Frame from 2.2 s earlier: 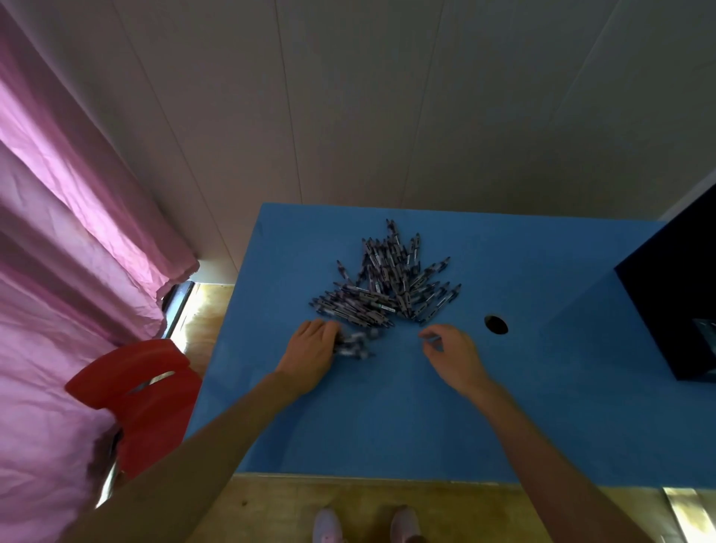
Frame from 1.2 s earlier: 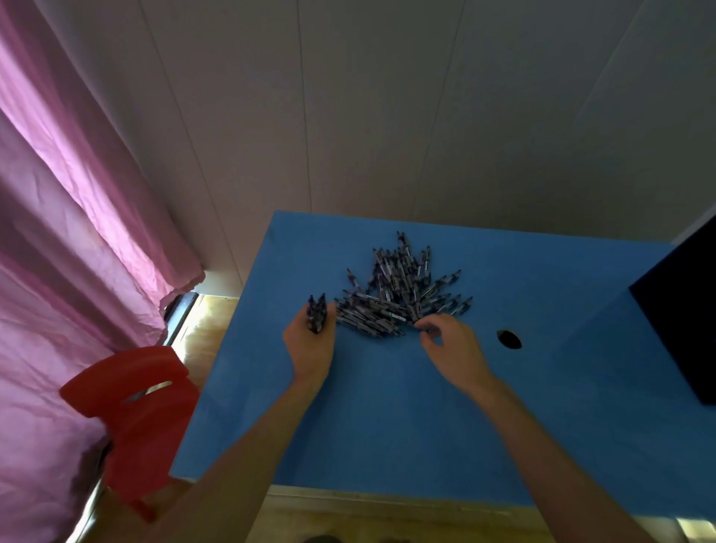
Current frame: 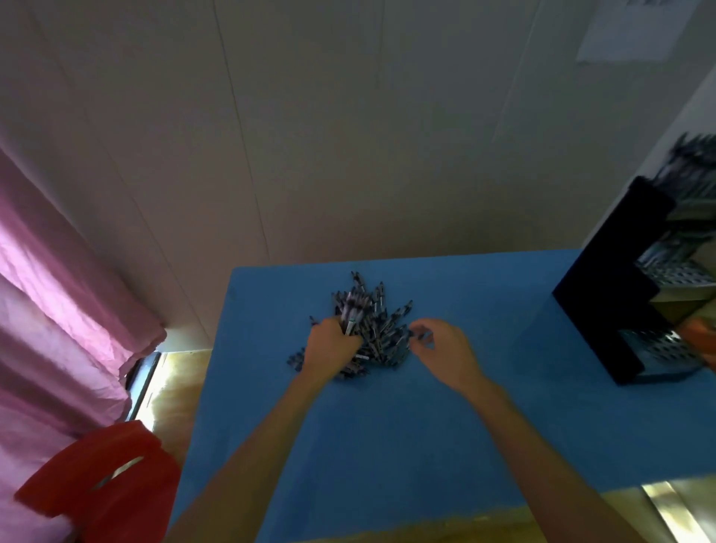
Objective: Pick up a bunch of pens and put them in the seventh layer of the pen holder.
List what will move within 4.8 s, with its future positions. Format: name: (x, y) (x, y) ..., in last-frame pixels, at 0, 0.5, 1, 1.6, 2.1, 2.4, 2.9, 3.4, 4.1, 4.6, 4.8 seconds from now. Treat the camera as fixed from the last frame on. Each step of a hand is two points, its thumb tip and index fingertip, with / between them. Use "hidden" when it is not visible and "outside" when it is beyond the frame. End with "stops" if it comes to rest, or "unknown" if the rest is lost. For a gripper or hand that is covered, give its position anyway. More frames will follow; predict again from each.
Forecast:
bunch of black pens: (352, 315) (483, 320) (664, 353) (701, 313) (690, 269) (686, 263) (656, 257) (662, 250) (662, 249) (691, 249) (690, 248)
left hand: (354, 341)/(341, 340) (475, 347)/(473, 340) (647, 386)/(653, 384) (686, 343)/(703, 340) (676, 298)/(691, 296) (675, 292)/(686, 285) (655, 279)/(661, 278) (660, 274)/(667, 272) (660, 274)/(664, 272) (673, 271)/(674, 266) (680, 271)/(672, 266)
right hand: (411, 338)/(409, 329) (556, 350)/(553, 340) outside outside (701, 275)/(697, 280) (696, 263)/(696, 264) outside (687, 240)/(688, 233) (673, 258)/(677, 263) (715, 252)/(709, 256) (704, 250)/(709, 255)

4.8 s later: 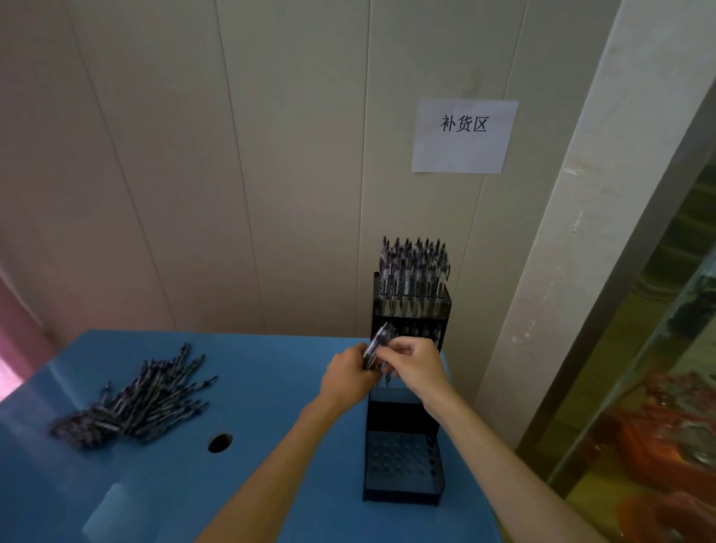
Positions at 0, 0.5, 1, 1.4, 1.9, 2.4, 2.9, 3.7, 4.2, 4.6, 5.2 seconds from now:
bunch of black pens: (378, 345) (361, 343) (363, 342) (368, 342) (369, 340) (376, 338) (393, 339) (373, 337) (378, 337) (387, 336) (402, 336)
left hand: (380, 369)/(377, 363) (362, 369)/(351, 368) (363, 369)/(353, 366) (367, 369)/(359, 365) (366, 368)/(360, 364) (382, 358)/(371, 367) (395, 358)/(386, 371) (369, 355)/(359, 359) (373, 355)/(366, 360) (381, 353)/(378, 358) (399, 356)/(387, 358)
right hand: (377, 348)/(374, 353) (420, 325)/(420, 326) (406, 337)/(408, 340) (400, 333)/(402, 336) (401, 351)/(405, 360) (395, 348)/(396, 351) (399, 338)/(394, 339) (416, 338)/(417, 338) (409, 354)/(413, 361) (399, 355)/(399, 354) (406, 339)/(405, 338)

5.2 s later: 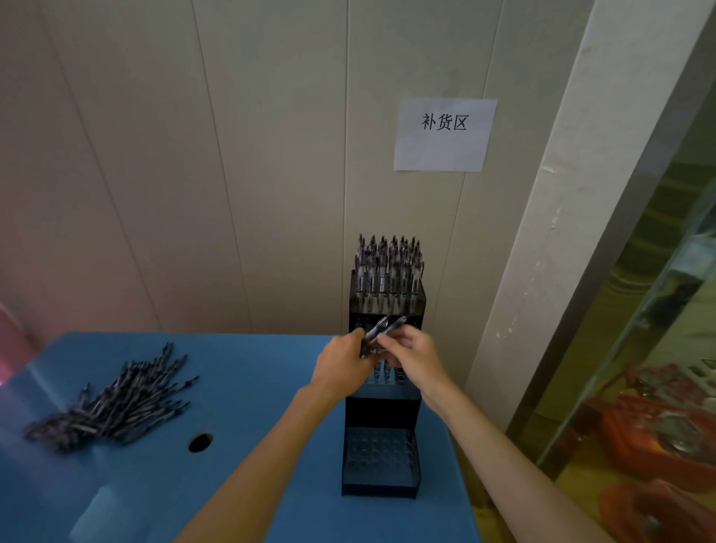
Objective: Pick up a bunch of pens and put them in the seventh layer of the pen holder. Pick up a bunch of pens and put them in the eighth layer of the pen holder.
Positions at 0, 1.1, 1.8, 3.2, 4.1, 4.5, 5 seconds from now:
bunch of black pens: (377, 333) (363, 335) (377, 335) (416, 340) hidden hidden hidden
left hand: (374, 352)/(362, 355) (352, 346)/(344, 353) (371, 345)/(358, 357) (370, 355)/(366, 354) (330, 370)/(325, 355) (222, 406)/(221, 384) outside/(1, 451)
right hand: (381, 336)/(380, 335) (399, 339)/(403, 342) (400, 341)/(400, 346) (412, 338)/(413, 339) (368, 379)/(366, 382) (265, 396)/(263, 386) (92, 440)/(97, 425)

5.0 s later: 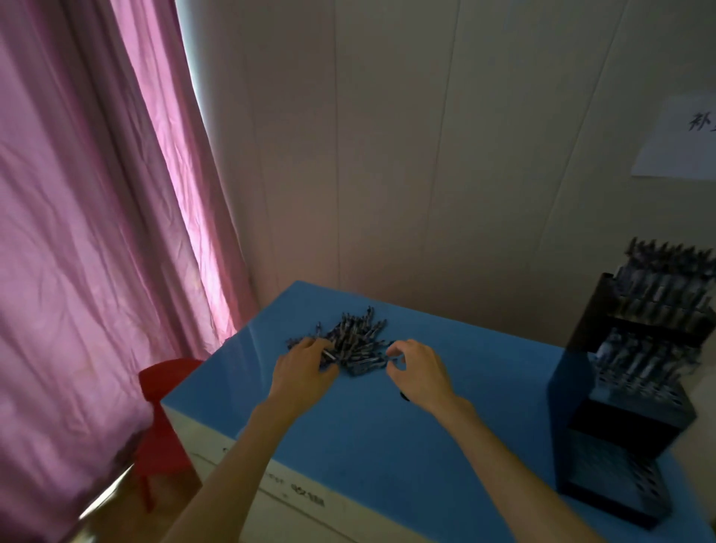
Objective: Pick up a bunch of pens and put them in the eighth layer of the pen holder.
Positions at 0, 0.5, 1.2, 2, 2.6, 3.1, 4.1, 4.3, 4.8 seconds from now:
bunch of black pens: hidden (307, 352) (307, 352) (303, 355) (303, 355) (301, 353) (307, 348) (304, 346) (294, 337)
left hand: (333, 363)/(333, 348) (268, 355)/(268, 347) (286, 353)/(275, 361) (307, 347)/(296, 363) (311, 350)/(298, 362) (315, 351)/(297, 362) (323, 351)/(294, 350) (321, 354)/(297, 356) (290, 347)/(286, 350)
right hand: (388, 359)/(387, 350) (335, 351)/(335, 345) (334, 351)/(334, 348) (347, 357)/(345, 354) (350, 364)/(349, 363) (350, 363)/(349, 361) (357, 369)/(355, 368) (356, 366)/(355, 366) (343, 352)/(342, 352)

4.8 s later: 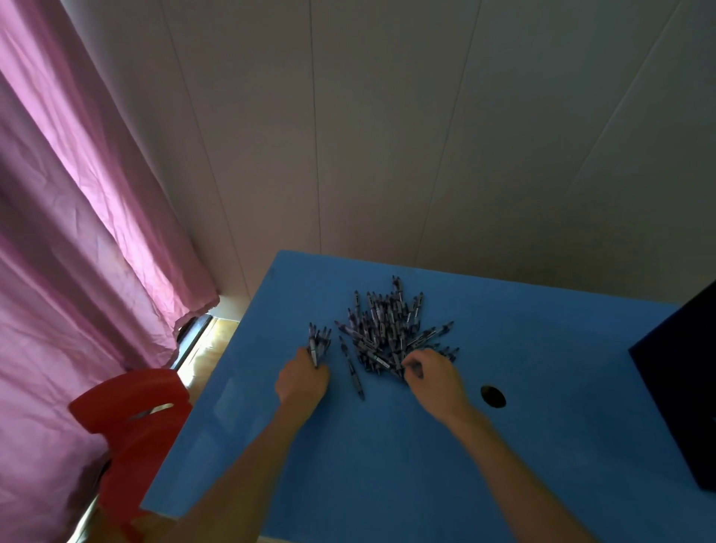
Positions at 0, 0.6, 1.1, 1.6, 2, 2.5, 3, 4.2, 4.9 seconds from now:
bunch of black pens: (318, 346) (301, 336) (291, 330) (283, 313) (297, 321) (306, 318) (359, 304) outside outside
left hand: (318, 363)/(313, 369) (312, 332)/(299, 346) (304, 326)/(297, 338) (301, 308)/(295, 316) (315, 322)/(304, 336) (314, 331)/(308, 339) (362, 323)/(359, 325) outside outside
right hand: (408, 365)/(403, 364) (381, 342)/(376, 340) (387, 355)/(381, 352) (389, 358)/(383, 355) (392, 351)/(385, 347) (393, 356)/(386, 350) (419, 344)/(413, 340) outside outside

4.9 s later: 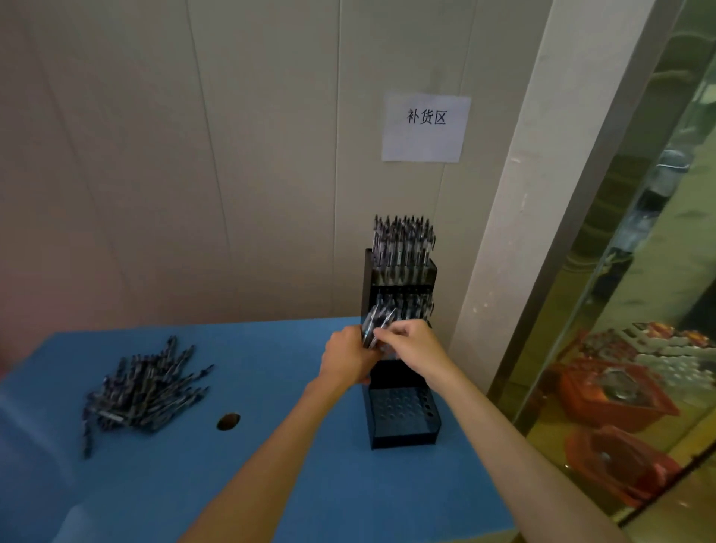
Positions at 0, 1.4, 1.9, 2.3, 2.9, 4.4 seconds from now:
bunch of black pens: (377, 325) (347, 305) (355, 307) (358, 310) (378, 309) (360, 306)
left hand: (379, 347)/(371, 352) (345, 329)/(339, 328) (352, 330)/(348, 329) (355, 333)/(352, 334) (379, 325)/(378, 331) (362, 324)/(353, 325)
right hand: (375, 328)/(376, 343) (383, 304)/(387, 309) (384, 305)/(387, 314) (379, 321)/(390, 339) (386, 307)/(382, 313) (387, 310)/(398, 322)

